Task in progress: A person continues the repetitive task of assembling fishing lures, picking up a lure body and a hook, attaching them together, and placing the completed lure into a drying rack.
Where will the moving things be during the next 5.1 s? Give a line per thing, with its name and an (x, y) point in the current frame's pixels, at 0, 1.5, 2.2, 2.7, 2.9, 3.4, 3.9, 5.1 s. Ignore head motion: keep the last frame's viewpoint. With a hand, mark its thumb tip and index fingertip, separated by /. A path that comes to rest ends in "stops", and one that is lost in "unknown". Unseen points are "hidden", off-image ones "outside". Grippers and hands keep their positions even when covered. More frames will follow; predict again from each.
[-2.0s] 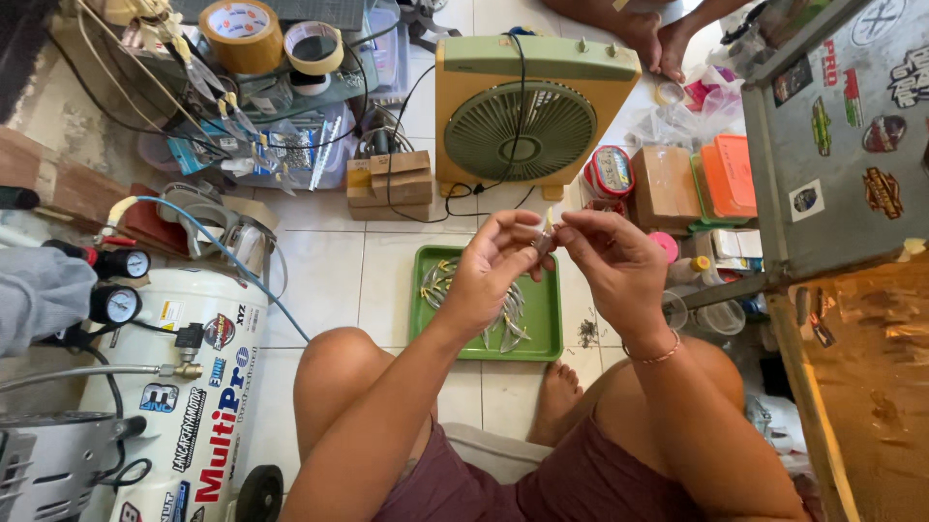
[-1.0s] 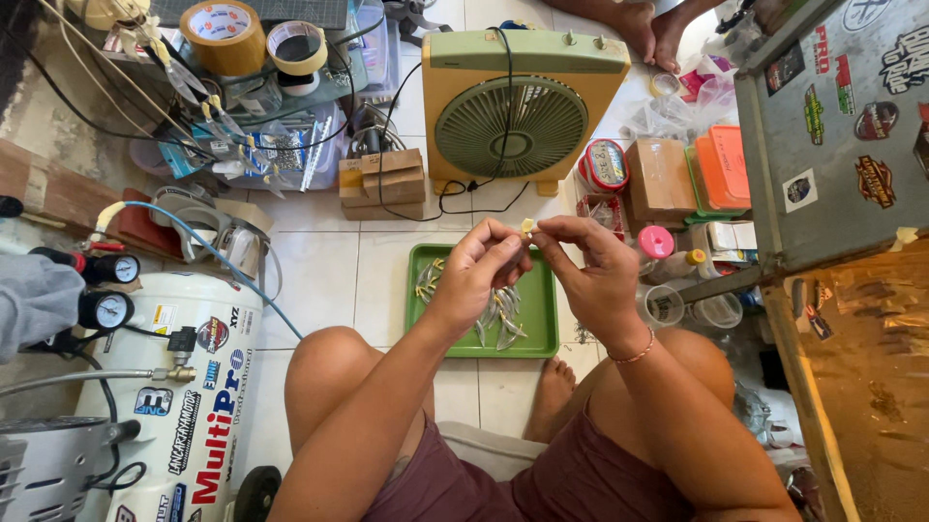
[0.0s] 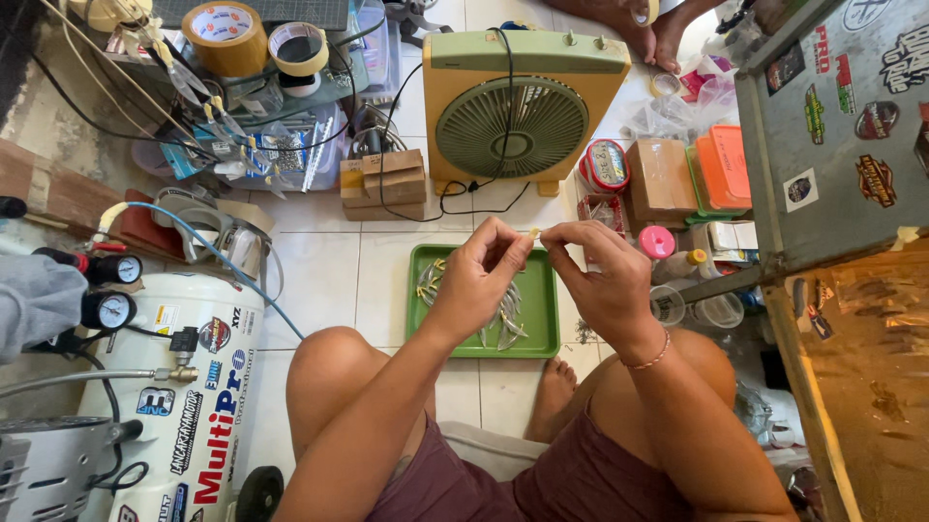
translucent gray lure with yellow taped lip: (530, 238) (577, 236) (589, 234) (597, 232) (577, 246) (546, 254) (548, 254) hidden
translucent gray lure with yellow taped lip: hidden hidden hidden (556, 177) (538, 203) (508, 219) (508, 221) (491, 203)
left hand: (531, 240)/(525, 253) (482, 328)/(464, 331) (484, 324)/(479, 327) (545, 173)/(558, 150) (525, 204)/(536, 183) (496, 221)/(505, 204) (495, 222)/(501, 206) (496, 216)/(495, 197)
right hand: (548, 239)/(545, 242) (587, 221)/(583, 211) (571, 221)/(569, 212) (601, 204)/(598, 194) (581, 223)/(578, 215) (545, 239)/(541, 231) (550, 238)/(547, 231) (578, 338)/(580, 335)

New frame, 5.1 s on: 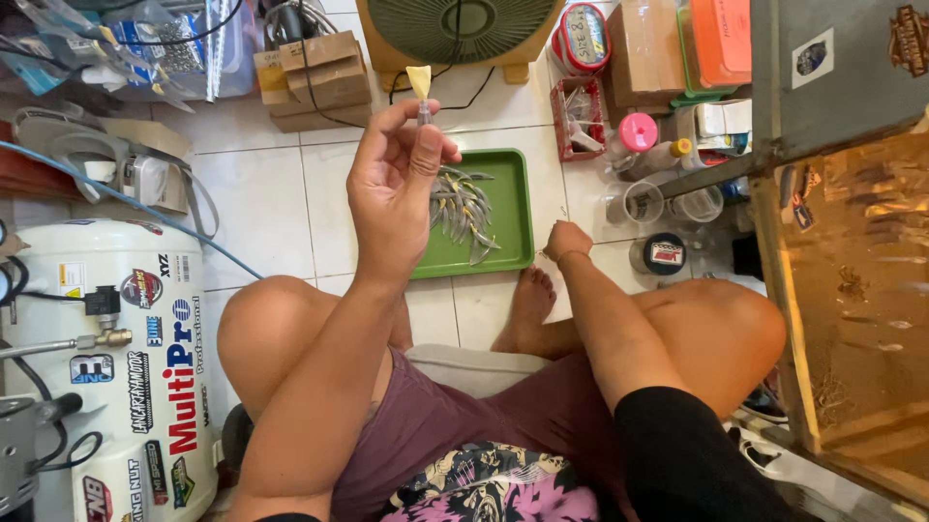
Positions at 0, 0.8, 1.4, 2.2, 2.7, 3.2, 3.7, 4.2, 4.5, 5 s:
translucent gray lure with yellow taped lip: (422, 113) (429, 125) (457, 158) (479, 163) (484, 165) (484, 166) (485, 169) (515, 166) (567, 152) (577, 142)
left hand: (430, 132)/(429, 103) (412, 134)/(448, 121) (444, 154)/(469, 153) (470, 168)/(482, 162) (473, 166)/(482, 160) (475, 166)/(486, 168) (477, 167)/(486, 166) (496, 160)/(485, 121) (486, 187)/(470, 189) (478, 246)/(478, 247)
right hand: (549, 245)/(550, 241) (541, 199)/(549, 194) (476, 155)/(474, 144) (493, 165)/(491, 166) (503, 161)/(499, 168) (500, 167)/(493, 175) (506, 151)/(504, 135) (536, 136)/(532, 133) (585, 103)/(579, 98) (577, 109)/(569, 99)

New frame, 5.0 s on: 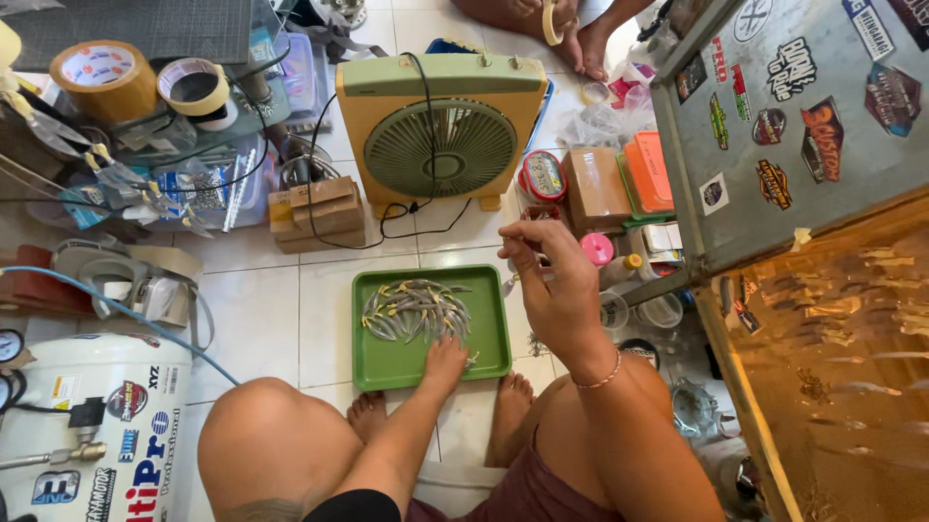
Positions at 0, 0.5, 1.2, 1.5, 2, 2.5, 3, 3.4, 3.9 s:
translucent gray lure with yellow taped lip: (507, 287) (489, 299) (466, 314) (455, 321) hidden hidden hidden hidden hidden
translucent gray lure with yellow taped lip: (512, 267) (534, 264) (473, 289) (466, 297) (403, 311) hidden hidden hidden hidden
translucent gray lure with yellow taped lip: hidden (464, 237) (434, 267) (429, 267) (390, 257) (377, 248) (375, 237) stops
left hand: (463, 353)/(463, 354) (473, 237)/(465, 231) (417, 263)/(435, 246) (406, 260)/(426, 246) (391, 265)/(414, 258) (376, 256)/(400, 258) (376, 244)/(399, 248) stops
right hand: (510, 242)/(503, 236) (540, 222)/(533, 214) (478, 270)/(478, 262) (470, 276)/(468, 269) (475, 268)/(477, 258) (539, 311)/(545, 305) (539, 344)/(538, 341) (540, 328)/(535, 324) (535, 325)/(536, 317)

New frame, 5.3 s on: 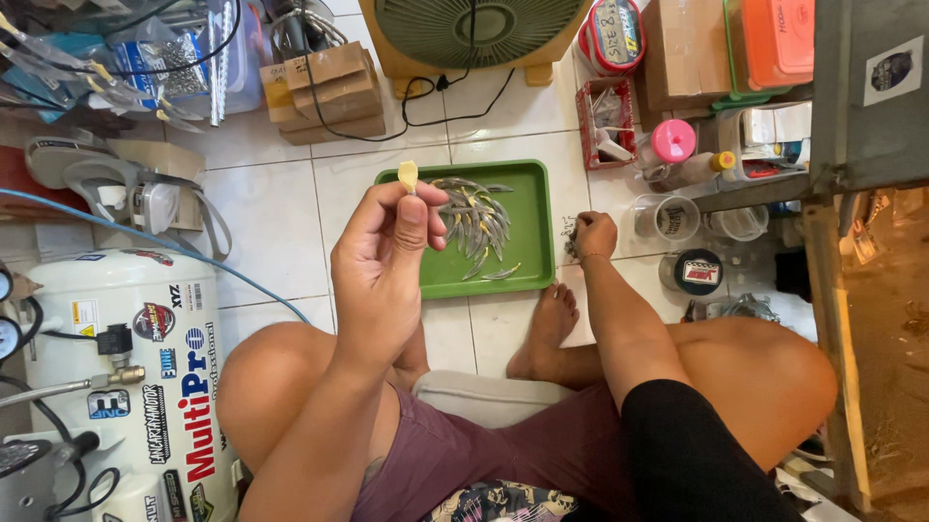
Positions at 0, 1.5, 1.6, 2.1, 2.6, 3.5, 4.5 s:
translucent gray lure with yellow taped lip: (409, 190) (492, 260) (486, 261) (487, 253) (495, 267) (502, 256) (683, 202)
left hand: (412, 199)/(441, 199) (472, 277)/(511, 272) (464, 279)/(507, 280) (464, 269)/(503, 271) (471, 276)/(504, 296) (492, 269)/(510, 290) (510, 287)/(503, 277)
right hand: (579, 221)/(579, 216) (501, 262)/(508, 240) (500, 262)/(507, 243) (503, 256)/(507, 240) (510, 261)/(514, 245) (519, 245)/(518, 232) (708, 167)/(709, 147)

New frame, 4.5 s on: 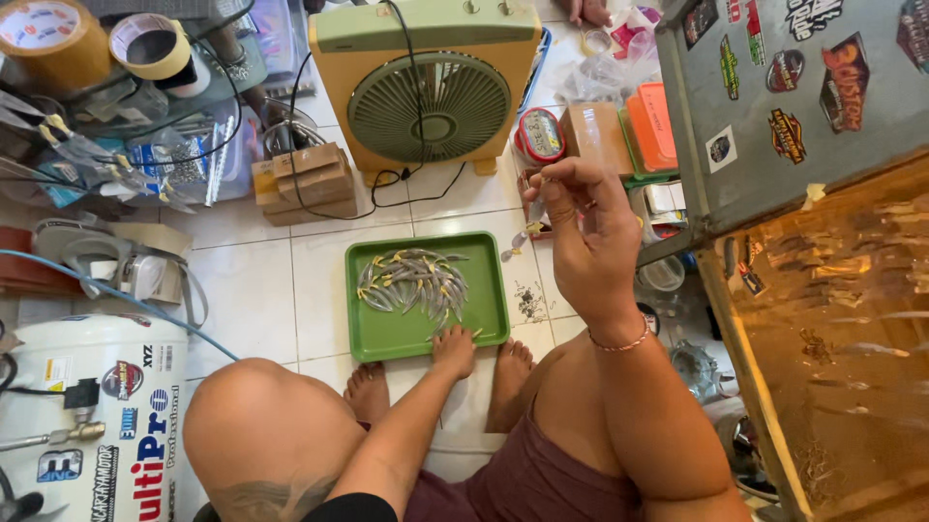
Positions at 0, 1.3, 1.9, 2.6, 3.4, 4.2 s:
translucent gray lure with yellow taped lip: (543, 207) (441, 266) (429, 272) hidden hidden hidden
translucent gray lure with yellow taped lip: (470, 335) (401, 229) (388, 234) (338, 235) hidden (332, 232)
left hand: (475, 345)/(469, 337) (399, 227)/(395, 207) (386, 236)/(383, 211) (333, 237)/(368, 234) (317, 219)/(332, 233) (329, 220)/(335, 206)
right hand: (552, 183)/(550, 171) (448, 245)/(443, 237) (439, 252)/(434, 244) (533, 232)/(529, 206) (554, 323)/(554, 316) (544, 296)/(545, 292)

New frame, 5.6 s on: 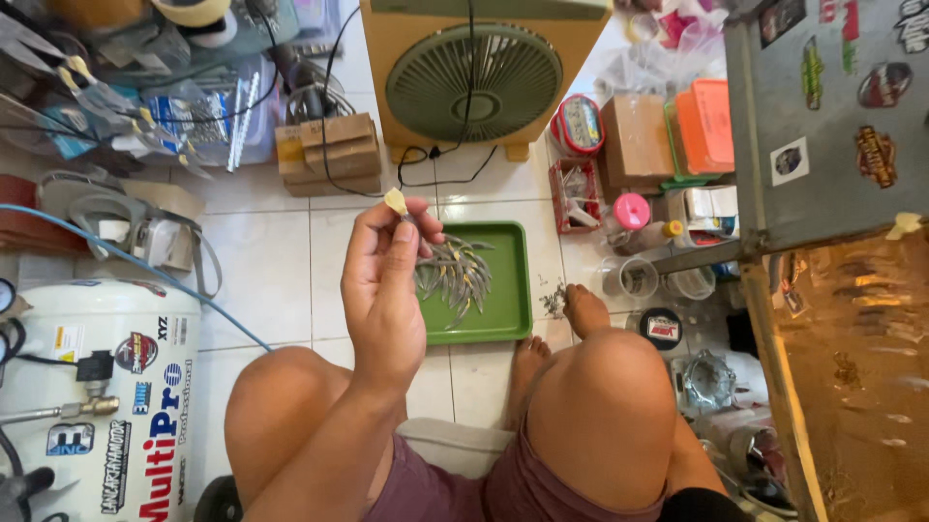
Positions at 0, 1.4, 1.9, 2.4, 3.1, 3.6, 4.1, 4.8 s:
translucent gray lure with yellow taped lip: (404, 216) (502, 268) (505, 280) (504, 274) (508, 278) (515, 275) (499, 261) (516, 231)
left hand: (403, 229)/(419, 208) (492, 268)/(512, 259) (490, 280)/(501, 267) (491, 274)/(499, 267) (503, 277)/(503, 279) (509, 278)/(508, 277) (496, 266)/(500, 255) (484, 263)/(506, 261)
right hand: (567, 307)/(570, 300) (611, 212)/(610, 197) (524, 273)/(528, 267) (517, 270)/(524, 268) (525, 269)/(524, 278) (535, 263)/(537, 257) (552, 242)/(551, 223) (486, 260)/(506, 244)

